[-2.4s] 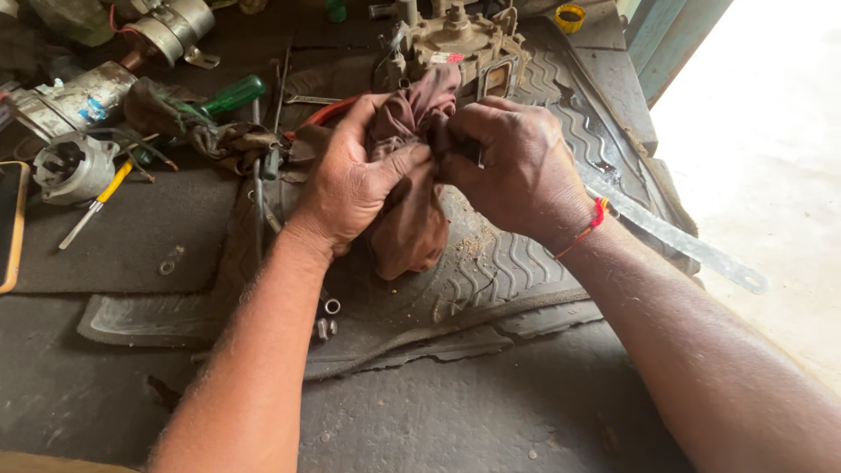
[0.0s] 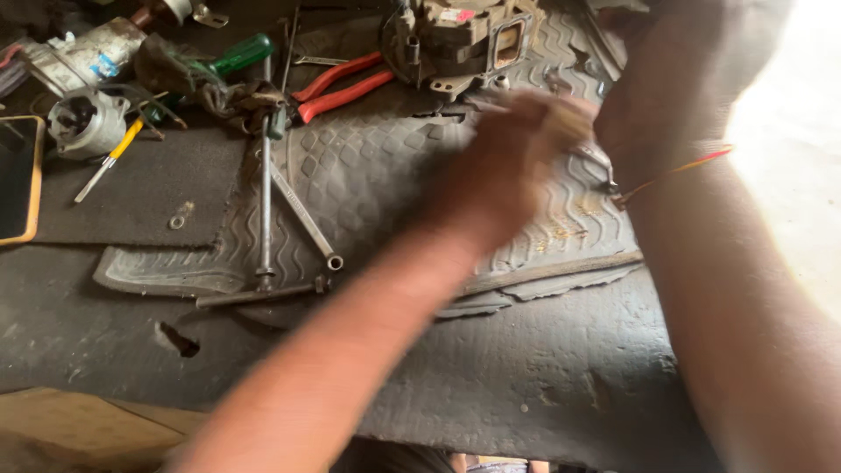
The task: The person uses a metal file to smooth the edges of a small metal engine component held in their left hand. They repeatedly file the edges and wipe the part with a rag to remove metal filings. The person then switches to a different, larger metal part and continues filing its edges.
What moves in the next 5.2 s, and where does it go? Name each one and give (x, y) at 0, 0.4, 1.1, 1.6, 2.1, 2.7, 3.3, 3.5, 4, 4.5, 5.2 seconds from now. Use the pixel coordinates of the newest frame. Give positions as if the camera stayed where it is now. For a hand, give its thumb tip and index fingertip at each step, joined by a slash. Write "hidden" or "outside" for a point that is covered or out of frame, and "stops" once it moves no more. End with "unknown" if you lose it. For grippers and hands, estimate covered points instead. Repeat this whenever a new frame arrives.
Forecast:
pink cloth rag: (519, 112) (371, 145) (389, 195) (386, 167) (437, 150) (492, 143) (451, 189) (467, 187) (479, 194) (489, 152) (449, 170)
small square metal cover with spout: hidden (458, 129) (451, 149) (360, 83) (420, 149) (433, 145) (419, 153) (431, 127) (437, 146) (392, 107) (400, 137)
left hand: (552, 147)/(579, 125) (350, 94)/(354, 78) (429, 93)/(429, 94) (290, 48)/(311, 45) (392, 87)/(409, 98) (405, 86)/(419, 92) (410, 88)/(420, 79) (466, 142)/(424, 65) (475, 179)/(443, 73) (341, 59)/(424, 87) (373, 84)/(435, 105)
right hand: outside (483, 105)/(448, 111) (475, 82)/(440, 103) (429, 162)/(428, 149) (423, 128)/(441, 105) (517, 60)/(525, 48) (426, 123)/(443, 104) (452, 87)/(465, 84) (455, 104)/(472, 91) (545, 54)/(542, 45) (446, 151)/(432, 125)

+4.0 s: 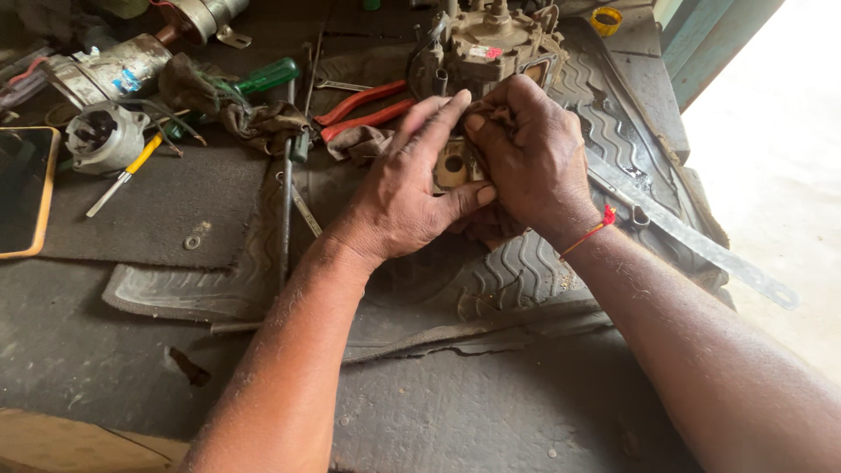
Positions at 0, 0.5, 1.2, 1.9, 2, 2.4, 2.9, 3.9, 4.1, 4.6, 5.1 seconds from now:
pink cloth rag: (491, 210) (502, 167) (463, 186) (504, 159) (530, 101) (277, 16) (259, 200) stops
small square metal cover with spout: (455, 164) (410, 125) (417, 154) (393, 136) (411, 140) (426, 149) (444, 161) (445, 167) stops
long flat metal blade (file): (664, 221) (664, 221) (664, 221) (664, 221) hidden hidden hidden (706, 251) (702, 247) (707, 260) (710, 254)
left hand: (493, 198)/(462, 91) (360, 76)/(443, 104) (392, 101)/(452, 122) (342, 81)/(418, 125) (373, 86)/(430, 129) (427, 119)/(462, 142) (428, 107)/(464, 137) (424, 94)/(470, 151) (417, 91)/(468, 147) (432, 97)/(464, 144) (432, 93)/(475, 144)
right hand: (473, 122)/(490, 109) (566, 73)/(563, 64) (464, 170)/(452, 144) (536, 118)/(540, 75) (579, 56)/(588, 22) outside/(297, 18) (550, 89)/(562, 95) (518, 156)/(503, 131) (505, 175)/(486, 147) (504, 169)/(480, 142) (495, 171)/(471, 148)

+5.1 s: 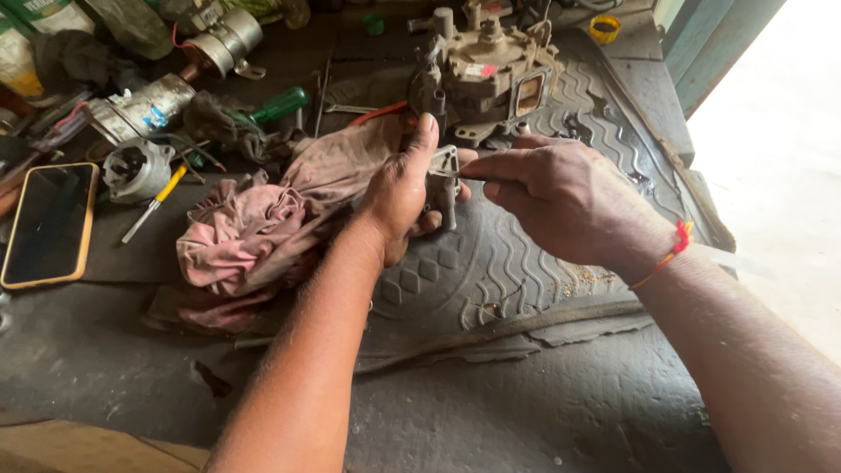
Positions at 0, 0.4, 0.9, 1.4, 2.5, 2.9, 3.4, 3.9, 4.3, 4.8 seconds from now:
small square metal cover with spout: (444, 184) (443, 178) (441, 178) (443, 187) (435, 174) (434, 178) (430, 174) (424, 179) (422, 186) (425, 188)
long flat metal blade (file): (703, 255) (685, 257) (678, 257) (690, 242) (684, 244) (662, 264) (656, 259) (675, 255) (675, 251) (645, 258)
left hand: (425, 114)/(472, 158) (420, 109)/(459, 154) (420, 112)/(466, 151) (432, 118)/(470, 168) (413, 127)/(445, 155) (411, 129)/(439, 153) (403, 129)/(432, 150) (400, 130)/(428, 150) (406, 144)/(413, 158) (397, 151)/(406, 159)
right hand: (488, 184)/(464, 163) (490, 178)/(471, 151) (477, 186)/(456, 160) (490, 170)/(473, 152) (488, 198)/(474, 172) (469, 195)/(461, 173) (473, 196)/(468, 174) (484, 200)/(477, 179) (479, 211)/(470, 187) (465, 208)/(461, 180)

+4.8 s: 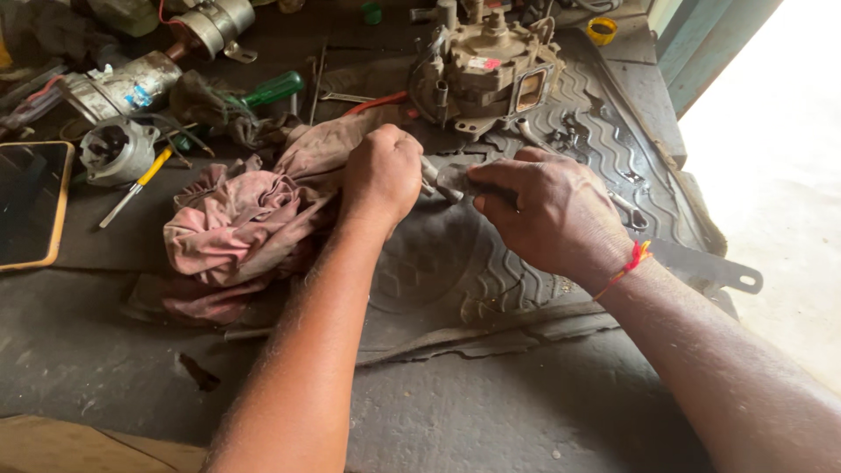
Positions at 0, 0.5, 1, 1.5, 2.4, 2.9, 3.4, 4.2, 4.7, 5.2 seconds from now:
long flat metal blade (file): (664, 255) (637, 246) (628, 241) (644, 224) (637, 225) (636, 236) (639, 232) (681, 267) (672, 276) (695, 272)
left hand: (407, 139)/(414, 147) (415, 140)/(418, 147) (410, 138)/(414, 149) (421, 108)/(432, 148) (416, 101)/(434, 149) (425, 107)/(437, 142) (422, 107)/(436, 145) (411, 96)/(427, 159) (419, 93)/(427, 157) (410, 89)/(423, 161)
right hand: (478, 199)/(475, 171) (476, 192)/(471, 164) (467, 193)/(458, 160) (477, 203)/(462, 176) (471, 186)/(455, 174) (476, 196)/(455, 187) (477, 201)/(455, 195) (481, 216)/(468, 188) (471, 203)/(460, 178) (493, 204)/(484, 177)

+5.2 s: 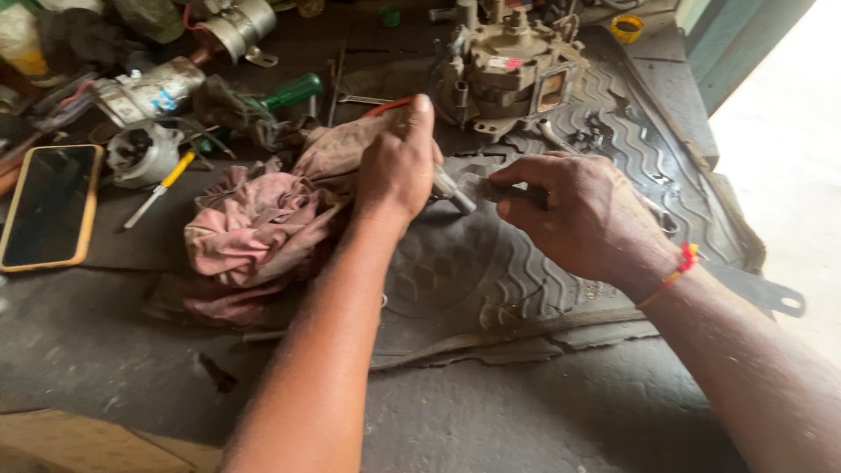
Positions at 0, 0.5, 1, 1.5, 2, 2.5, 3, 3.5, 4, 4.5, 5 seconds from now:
small square metal cover with spout: (447, 185) (449, 187) (449, 187) (451, 184) (451, 186) (445, 183) (449, 189) (444, 185) (446, 168) (450, 166) (455, 165)
long flat metal blade (file): (720, 279) (721, 277) (719, 278) (708, 275) (699, 267) (705, 271) (706, 279) (696, 270) (711, 286) (703, 287) (694, 288)
left hand: (420, 96)/(434, 167) (426, 101)/(439, 174) (426, 104)/(433, 171) (426, 106)/(436, 172) (424, 105)/(438, 175) (419, 101)/(430, 166) (425, 103)/(428, 163) (432, 110)/(438, 174) (485, 206)/(439, 146) (476, 189)/(444, 142) (478, 188)/(448, 145)
right hand: (505, 210)/(495, 182) (501, 209)/(495, 184) (496, 207)/(491, 184) (492, 206)/(489, 189) (485, 199)/(481, 182) (483, 200)/(478, 182) (482, 199)/(480, 184) (485, 195)/(482, 177) (503, 196)/(502, 176) (492, 185)/(487, 169) (489, 181)/(484, 165)

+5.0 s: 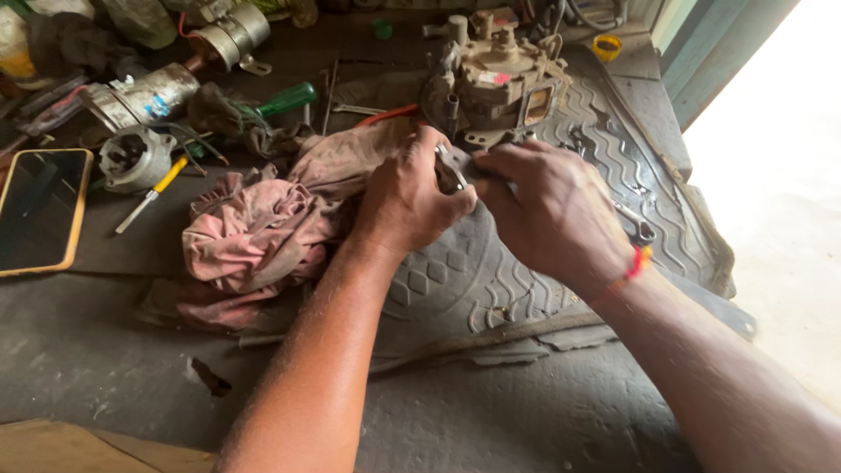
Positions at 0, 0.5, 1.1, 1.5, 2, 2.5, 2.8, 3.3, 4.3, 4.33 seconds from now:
long flat metal blade (file): (677, 288) (688, 295) (693, 299) (690, 294) (684, 277) (668, 271) (666, 271) (653, 263) stops
left hand: (472, 192)/(443, 151) (480, 192)/(441, 150) (470, 199)/(439, 148) (466, 185)/(433, 148) (480, 194)/(426, 143) (468, 188)/(438, 156) (460, 183)/(435, 157) (466, 190)/(440, 155) stops
right hand: (484, 185)/(479, 170) (484, 189)/(479, 171) (492, 198)/(484, 182) (481, 198)/(475, 187) (494, 194)/(493, 176) (488, 191)/(477, 169) (482, 191)/(475, 172) (474, 185)/(470, 160) (472, 186)/(464, 160) (471, 183)/(464, 158)

